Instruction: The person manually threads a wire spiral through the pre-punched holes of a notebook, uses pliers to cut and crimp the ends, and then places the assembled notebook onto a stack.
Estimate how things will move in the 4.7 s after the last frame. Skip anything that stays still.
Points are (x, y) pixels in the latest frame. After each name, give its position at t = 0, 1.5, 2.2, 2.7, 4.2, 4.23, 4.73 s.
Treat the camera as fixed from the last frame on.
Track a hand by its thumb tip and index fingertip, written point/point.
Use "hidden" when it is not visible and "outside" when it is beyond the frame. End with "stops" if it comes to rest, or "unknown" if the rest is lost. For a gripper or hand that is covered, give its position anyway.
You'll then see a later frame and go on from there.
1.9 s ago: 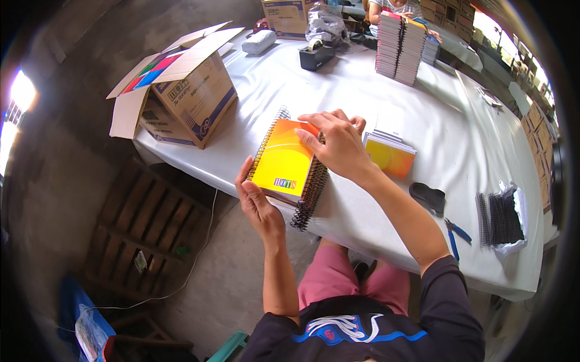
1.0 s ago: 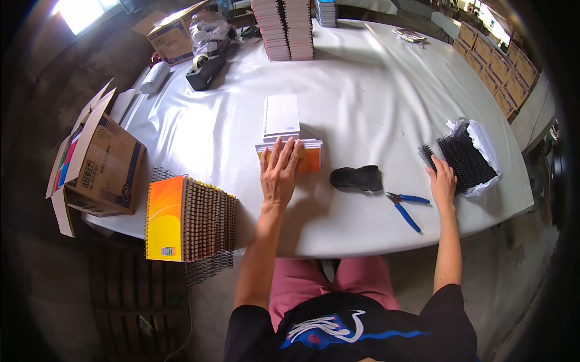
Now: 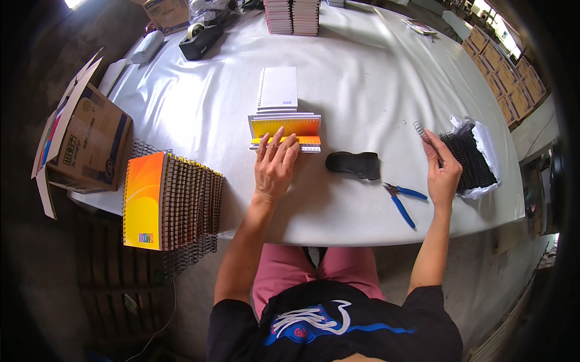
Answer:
yellow-orange spiral notebook: (295, 144) (314, 202) (315, 198) (317, 200) (323, 206) (325, 207) (320, 196)
black wire spiral: (428, 142) (372, 205) (370, 206) (372, 209) (369, 218) (366, 217) (359, 207)
black rubber shoe sole: (353, 165) (353, 165) (353, 165) (353, 165) (355, 191) (363, 192) (355, 194)
left hand: (296, 150)/(295, 146) (346, 200)/(328, 184) (347, 201)/(326, 191) (351, 207)/(329, 188) (345, 217)/(322, 200) (346, 216)/(322, 200) (345, 209)/(315, 184)
right hand: (428, 143)/(428, 130) (362, 203)/(354, 196) (363, 203)/(355, 195) (363, 208)/(359, 198) (360, 193)/(352, 191) (362, 194)/(355, 189) (351, 185)/(343, 177)

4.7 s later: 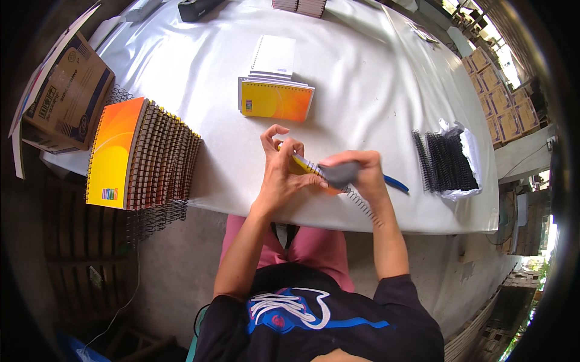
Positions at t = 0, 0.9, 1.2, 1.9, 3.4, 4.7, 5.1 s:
yellow-orange spiral notebook: (306, 168) (312, 172) (308, 150) (301, 147) (113, 97) (112, 150) (112, 150)
yellow-orange spiral notebook: (275, 101) (275, 101) (275, 101) (275, 101) hidden (292, 105) (292, 107)
black wire spiral: (343, 187) (325, 169) (318, 143) (315, 142) hidden (132, 152) (132, 152)
black rubber shoe sole: (342, 173) (347, 135) stops
blue-handled pliers: (393, 183) (393, 183) (390, 184) (325, 214) hidden (404, 186) (404, 186)
left hand: (327, 188)/(299, 157) (307, 163)/(286, 152) (305, 162)/(297, 142) (293, 173)/(296, 156) (99, 200)/(90, 169) (280, 105)/(287, 87) (278, 109)/(287, 95)
right hand: (336, 164)/(329, 155) (368, 154)/(378, 128) (384, 189)/(395, 172) (311, 210)/(313, 185) (97, 174)/(63, 159) (420, 152)/(423, 148) (436, 140)/(438, 130)

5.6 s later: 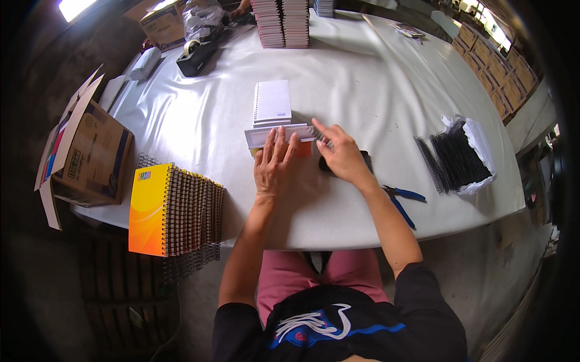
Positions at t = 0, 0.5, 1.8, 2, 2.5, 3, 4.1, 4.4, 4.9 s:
yellow-orange spiral notebook: (295, 148) (287, 147) (286, 147) (294, 194) (304, 211) (304, 206) (314, 216) stops
black wire spiral: (324, 139) (347, 156) (349, 143) (382, 185) (366, 206) (360, 204) (360, 221) (361, 223) (364, 233)
black rubber shoe sole: (361, 161) (361, 161) (361, 161) (361, 161) (361, 161) (361, 161) (337, 165) (373, 182) (362, 214)
left hand: (285, 152)/(293, 133) (284, 160)/(298, 136) (315, 153)/(292, 143) (331, 198)/(306, 188) (333, 211)/(311, 200) (332, 207)/(314, 204) (333, 222)/(314, 211) (332, 226)/(312, 216) (335, 224)/(310, 214)
right hand: (321, 144)/(317, 120) (334, 154)/(310, 135) (349, 148)/(344, 123) (378, 187)/(371, 178) (353, 208)/(348, 200) (352, 203)/(345, 198) (355, 172)/(343, 161) (361, 190)/(352, 183) (348, 209)/(340, 203)

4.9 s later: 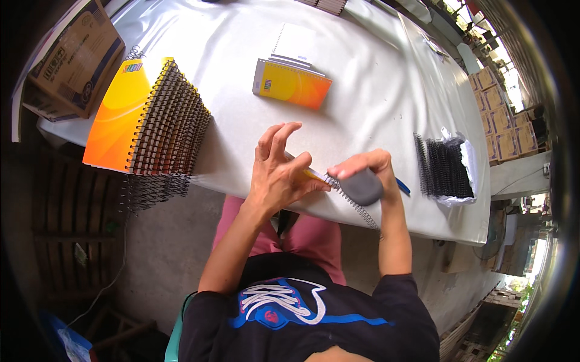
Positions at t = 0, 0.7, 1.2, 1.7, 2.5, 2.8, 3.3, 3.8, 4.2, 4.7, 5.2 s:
yellow-orange spiral notebook: (304, 172) (308, 167) (309, 165) (315, 167) (315, 166) (313, 151) (315, 138) (309, 146) (323, 173) (127, 103) (120, 109)
black wire spiral: (354, 205) (357, 195) (352, 192) (337, 178) (330, 164) (319, 141) (322, 132) (316, 134) (338, 154) (92, 99) (96, 101)
black rubber shoe sole: (361, 184) (345, 163) (348, 164) (329, 145) (363, 129) stops
blue-handled pliers: (401, 186) (401, 186) (401, 186) (401, 186) (401, 186) (391, 186) (330, 176) (353, 191) (403, 192) stops
yellow-orange cover sheet: (294, 86) (294, 86) (294, 86) (294, 86) (294, 86) (294, 86) (294, 86) (294, 86) (294, 86) (294, 86) (280, 123)
left hand: (326, 187)/(302, 168) (327, 188)/(304, 164) (326, 178)/(301, 150) (322, 182)/(294, 137) (306, 153)/(291, 142) (298, 148)/(294, 136) (293, 154)/(296, 136) (284, 143)/(272, 123) (255, 182)/(250, 166) (83, 143)/(89, 119) (246, 223)/(228, 200)
right hand: (342, 175)/(337, 166) (338, 168)/(333, 159) (333, 158)/(326, 151) (325, 151)/(320, 145) (373, 154)/(386, 132) (379, 196)/(392, 179) (310, 191)/(313, 165) (348, 198)/(348, 176) (352, 170)/(369, 128) (140, 56)/(153, 40) (284, 123)/(297, 102)

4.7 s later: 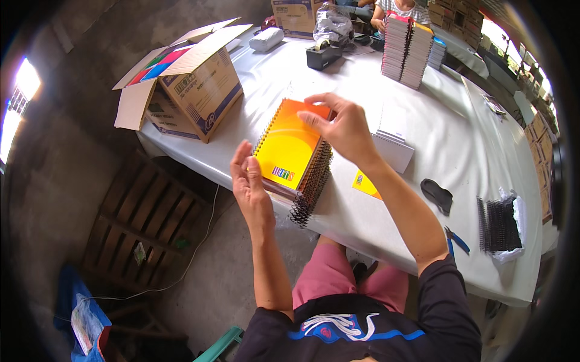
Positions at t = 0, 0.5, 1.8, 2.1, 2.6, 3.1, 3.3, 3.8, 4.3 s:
yellow-orange cover sheet: (366, 184) (378, 186) hidden hidden (391, 204) hidden hidden hidden (380, 118)
punched white page set: (394, 154) (394, 154) (416, 209) (397, 203) (394, 194) (402, 202) (397, 216) (416, 198) hidden
punched white lined pages: hidden hidden hidden (397, 120) (395, 120) (429, 175) (422, 212) (421, 194) hidden
left hand: (246, 160)/(246, 144) (372, 238)/(372, 217) (375, 212)/(377, 196) (381, 208)/(365, 176) (379, 204)/(382, 187) (385, 217)/(383, 215) (397, 223)/(391, 223) (394, 204)/(392, 197) (372, 114)/(364, 116)
right hand: (304, 115)/(309, 105) (382, 186)/(392, 170) (424, 221)/(438, 210) (399, 216)/(414, 182) (395, 130)/(405, 130) (430, 173)/(435, 172) (424, 203)/(422, 200) (422, 161)/(426, 149) (405, 131)/(404, 139)

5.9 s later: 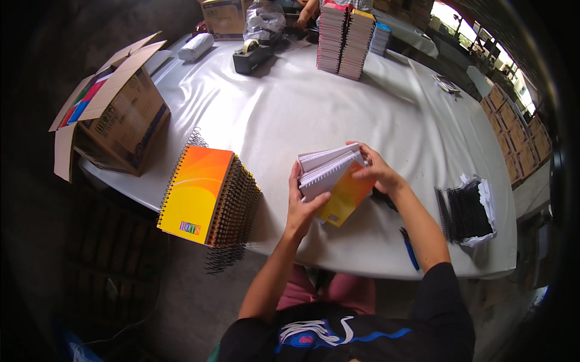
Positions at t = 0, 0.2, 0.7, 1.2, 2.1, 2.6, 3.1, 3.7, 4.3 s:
yellow-orange cover sheet: (347, 195) (338, 248) (344, 228) (337, 228) (340, 234) (341, 226) (341, 218) (342, 162) (352, 157)
stack of punched white pages: (330, 172) (340, 212) (353, 196) (346, 201) (346, 206) (342, 202) (344, 195) (343, 178) (341, 179)
left hand: (326, 196)/(298, 163) (328, 243)/(292, 187) (330, 224)/(306, 156) (331, 250)/(299, 178) (330, 255)/(297, 173) (325, 235)/(293, 165) (331, 220)/(295, 159) (338, 183)/(342, 158) (345, 170)/(338, 164)
right hand: (354, 178)/(347, 148) (358, 239)/(370, 185) (352, 225)/(379, 176) (345, 238)/(383, 176) (347, 251)/(383, 179) (342, 237)/(378, 176) (347, 220)/(382, 170) (348, 162)/(365, 149) (385, 185)/(388, 170)

